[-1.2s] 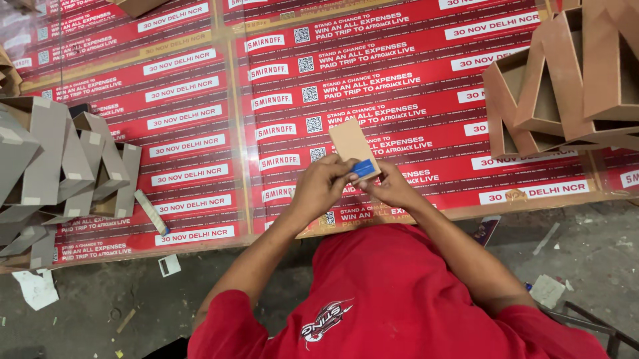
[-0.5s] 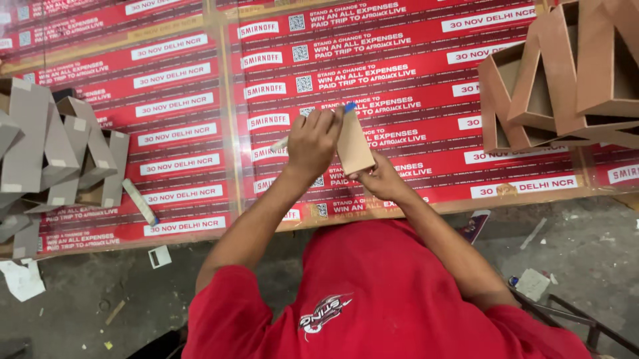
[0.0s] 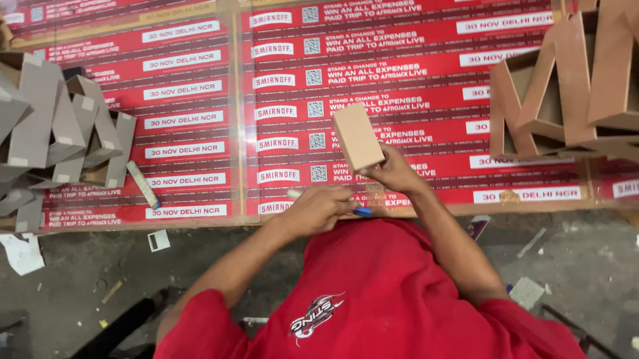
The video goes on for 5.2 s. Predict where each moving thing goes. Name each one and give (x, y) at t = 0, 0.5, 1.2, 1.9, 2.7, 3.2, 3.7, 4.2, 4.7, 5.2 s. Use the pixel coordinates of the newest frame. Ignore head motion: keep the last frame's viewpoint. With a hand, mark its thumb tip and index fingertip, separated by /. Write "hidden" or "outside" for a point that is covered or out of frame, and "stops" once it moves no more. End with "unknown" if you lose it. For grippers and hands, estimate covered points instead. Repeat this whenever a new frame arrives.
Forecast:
brown cardboard box tray: (357, 138) (359, 142) (355, 130) (361, 144) (348, 135) (352, 153) (360, 132) (401, 119) (610, 80) outside
white hand tool with blue tip: (334, 203) (341, 153) (370, 172) (335, 101) (329, 179) (345, 174) (340, 165) (351, 203) (372, 206) (369, 193)
left hand: (351, 206)/(357, 201) (341, 157)/(343, 141) (361, 176)/(372, 164) (349, 98)/(354, 94) (328, 187)/(331, 179) (336, 174)/(343, 167) (365, 167)/(368, 158) (351, 206)/(354, 194) (374, 209)/(375, 199) (373, 198)/(371, 190)
right hand: (361, 177)/(358, 158) (364, 169)/(355, 156) (368, 184)/(363, 178) (371, 185)/(368, 168) (360, 174)/(357, 156) (351, 183)/(348, 172) (360, 177)/(359, 161) (431, 205)/(422, 189) unknown

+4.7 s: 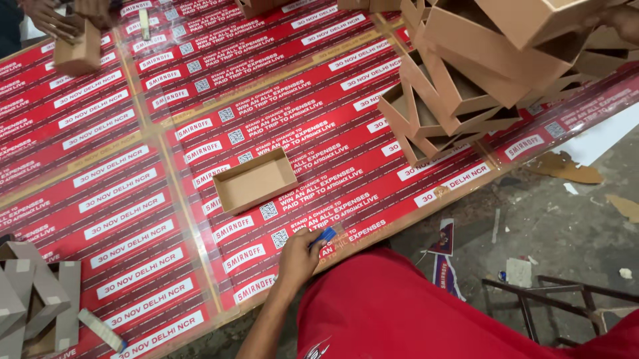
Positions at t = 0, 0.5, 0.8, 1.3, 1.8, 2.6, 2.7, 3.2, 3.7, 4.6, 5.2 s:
brown cardboard box tray: (426, 82) (542, 14) (532, 17) (532, 11) (494, 4) hidden hidden hidden hidden hidden hidden
brown cardboard box tray: (256, 182) (256, 182) (256, 182) (256, 182) (256, 182) (261, 202) (261, 203) (263, 202) (264, 197) (260, 194) (270, 192)
white hand tool with blue tip: (321, 238) (314, 229) (312, 237) (312, 224) (285, 238) (227, 203) (229, 194) (312, 242) (205, 174) (234, 220) (272, 198)
left hand: (323, 241)/(322, 232) (319, 231)/(315, 226) (314, 238)/(312, 232) (315, 225)/(312, 223) (285, 220)/(290, 225) (228, 222)/(223, 200) (227, 208)/(228, 187) (303, 253)/(306, 231) (216, 182)/(217, 180) (241, 222)/(235, 212) (269, 206)/(271, 191)

